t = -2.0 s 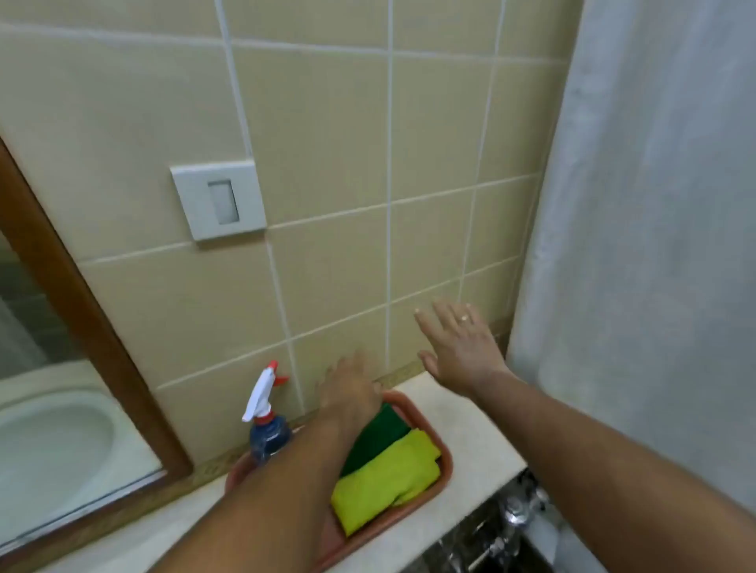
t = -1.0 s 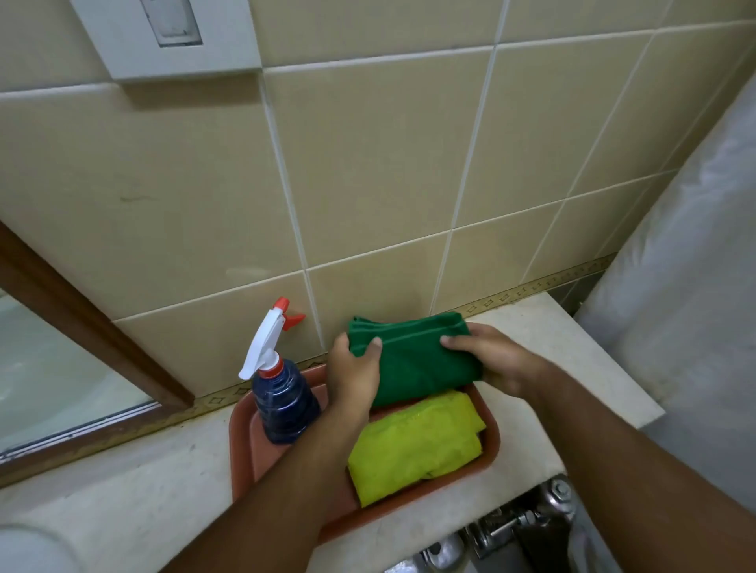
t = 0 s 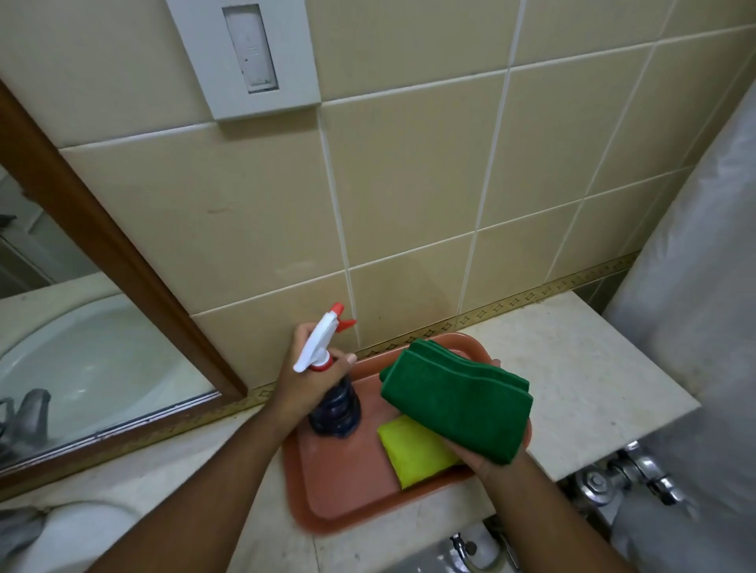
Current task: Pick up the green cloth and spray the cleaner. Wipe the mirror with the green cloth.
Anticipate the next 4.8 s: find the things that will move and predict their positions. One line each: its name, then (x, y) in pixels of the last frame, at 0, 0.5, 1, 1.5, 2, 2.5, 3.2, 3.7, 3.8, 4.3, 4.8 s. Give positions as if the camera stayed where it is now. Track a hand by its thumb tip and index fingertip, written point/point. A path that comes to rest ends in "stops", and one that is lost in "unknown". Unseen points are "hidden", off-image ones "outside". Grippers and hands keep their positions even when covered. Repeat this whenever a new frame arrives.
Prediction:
green cloth: (457, 399) (455, 412) (465, 430) (467, 423) (474, 428) (490, 462) (295, 527) outside outside outside outside
blue spray bottle with white nozzle: (330, 388) (306, 441) (314, 454) (306, 455) (319, 412) (346, 393) (297, 428) stops
left hand: (351, 356)/(336, 336) (377, 394)/(387, 368) (420, 409)/(442, 390) (411, 417)/(425, 400) (360, 328)/(357, 337) (353, 371)/(301, 353) (227, 486)/(232, 480) outside outside outside (11, 179)/outside
right hand: (486, 376)/(465, 385) (490, 389)/(461, 391) (488, 408)/(458, 401) (489, 396)/(460, 392) (499, 389)/(466, 394) (514, 481)/(494, 468) (344, 494)/(300, 509) (62, 362)/(80, 311) (55, 239)/(47, 148) (93, 141)/(16, 22) (96, 143)/(22, 27)

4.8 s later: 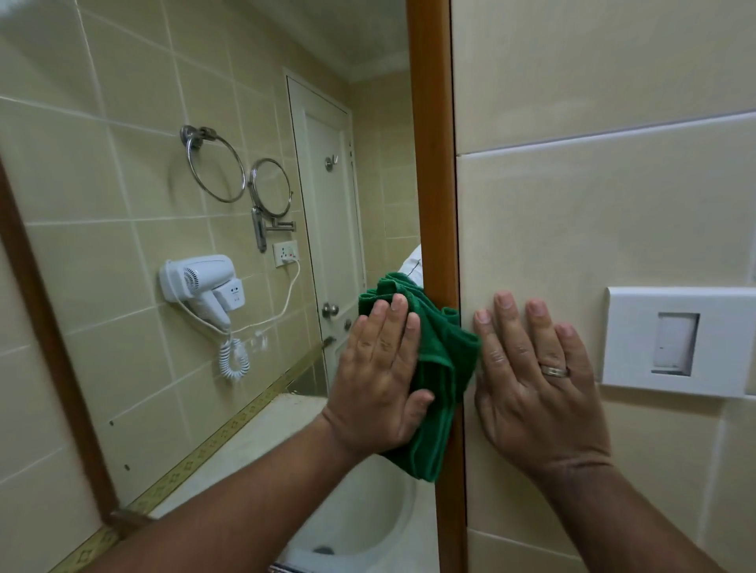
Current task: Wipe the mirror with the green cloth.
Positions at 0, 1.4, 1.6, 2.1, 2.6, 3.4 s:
green cloth: (430, 366) (217, 323) (313, 327) (189, 384) (382, 382) (397, 366)
left hand: (431, 385)/(415, 312) (202, 309)/(162, 310) (331, 342)/(315, 292) (188, 377)/(161, 356) (399, 427)/(401, 371) (436, 410)/(427, 346)
right hand: (483, 368)/(489, 303) (474, 309)/(489, 243) (473, 311)/(486, 244) (474, 311)/(489, 246) (469, 315)/(486, 245) (468, 317)/(487, 246)

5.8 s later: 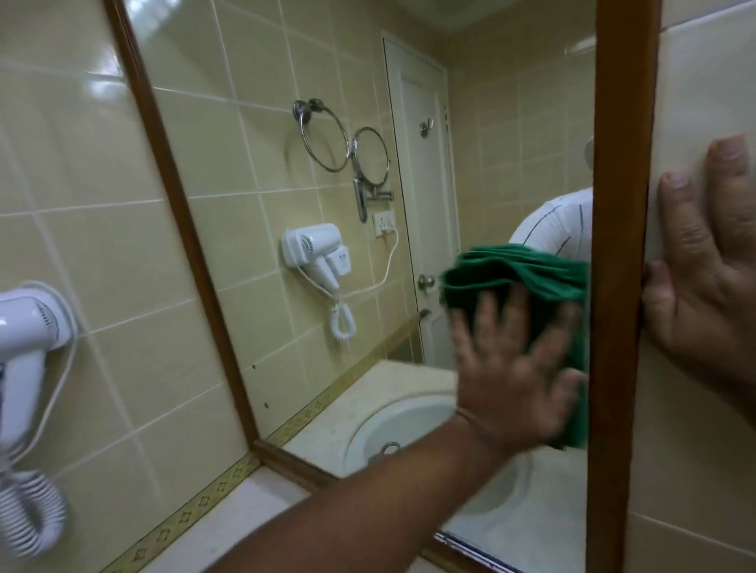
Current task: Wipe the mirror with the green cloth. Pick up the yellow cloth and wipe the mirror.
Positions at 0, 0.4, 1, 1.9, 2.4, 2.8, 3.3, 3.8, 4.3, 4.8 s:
green cloth: (526, 313) hidden hidden (417, 434) outside outside outside outside outside hidden
yellow cloth: hidden hidden hidden hidden hidden hidden hidden outside outside (535, 279)

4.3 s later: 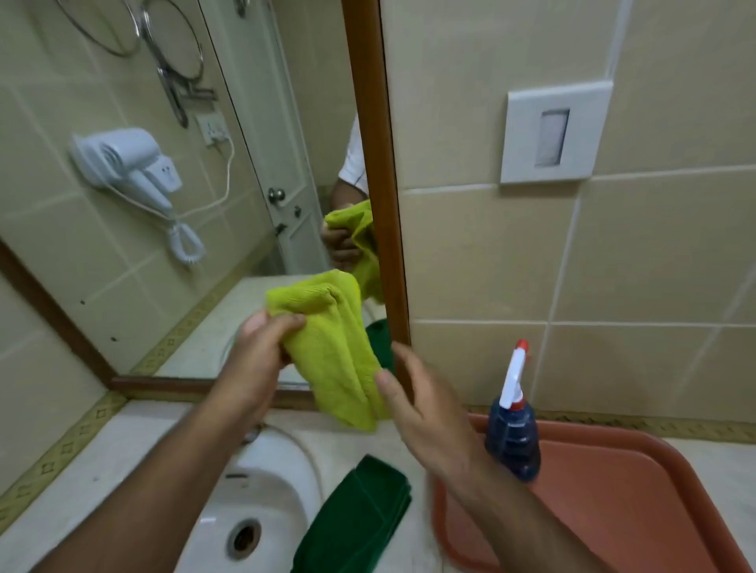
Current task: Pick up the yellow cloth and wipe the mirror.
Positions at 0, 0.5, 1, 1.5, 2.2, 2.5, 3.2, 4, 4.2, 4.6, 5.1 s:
yellow cloth: (331, 346) (317, 163) (347, 152) (159, 165) (101, 192) (256, 162) (244, 227) (181, 224) (311, 183) (127, 232) (309, 180)
left hand: (299, 308)/(308, 291) (271, 121)/(262, 99) (363, 155)/(329, 93) (142, 132)/(85, 100) (76, 163)/(16, 132) (245, 142)/(206, 99) (256, 222)/(223, 185) (150, 203)/(119, 187) (330, 203)/(313, 147) (104, 216)/(66, 203) (329, 188)/(305, 135)
right hand: (375, 360)/(385, 328) (404, 163)/(408, 98) (403, 164)/(407, 99) (402, 164)/(407, 95) (370, 191)/(398, 98) (366, 196)/(399, 102) (371, 199)/(401, 111) (373, 205)/(406, 114) (376, 208)/(406, 119) (373, 216)/(404, 118) (374, 219)/(409, 126)

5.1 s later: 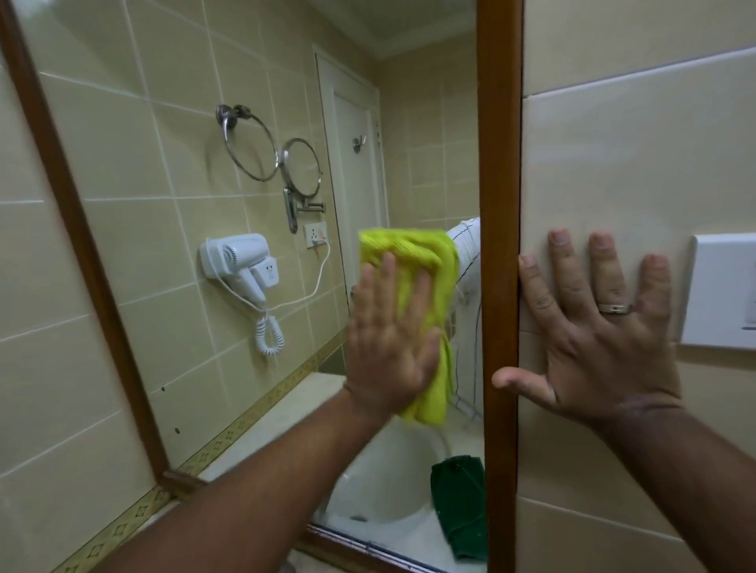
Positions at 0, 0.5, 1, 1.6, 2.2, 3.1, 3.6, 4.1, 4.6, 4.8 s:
yellow cloth: (416, 313) (443, 269) (165, 288) (344, 347) (455, 314) (278, 274) (308, 309) (402, 466) outside outside
left hand: (432, 316)/(413, 258) (463, 286)/(463, 226) (129, 264)/(103, 242) (354, 379)/(346, 332) (492, 346)/(488, 285) (258, 295)/(245, 255) (313, 351)/(305, 315) (371, 461)/(370, 428) outside outside
right hand: (484, 359)/(535, 255) (488, 360)/(534, 254) (487, 362)/(537, 251) (493, 360)/(538, 255) (489, 364)/(537, 261) (486, 368)/(526, 258) (485, 367)/(544, 255) (489, 369)/(536, 262) outside outside

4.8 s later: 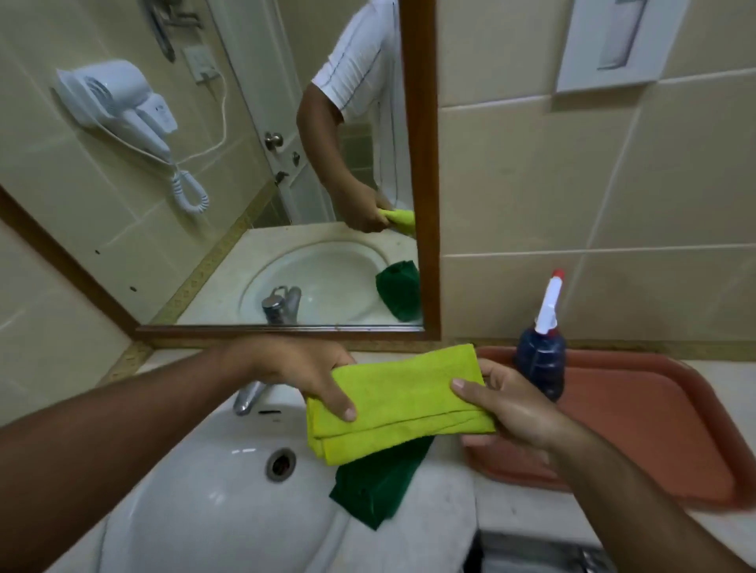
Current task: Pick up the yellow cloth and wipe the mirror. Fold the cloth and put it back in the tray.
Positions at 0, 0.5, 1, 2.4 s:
green cloth: (380, 479) (380, 479) (389, 451) (646, 379)
yellow cloth: (399, 403) (606, 446) (631, 456) (631, 456)
left hand: (350, 418)/(359, 401) (559, 434)/(553, 434) (371, 431)/(353, 441) (595, 388)/(590, 382)
right hand: (449, 385)/(444, 376) (696, 449)/(704, 447) (440, 407)/(441, 394) (693, 366)/(721, 354)

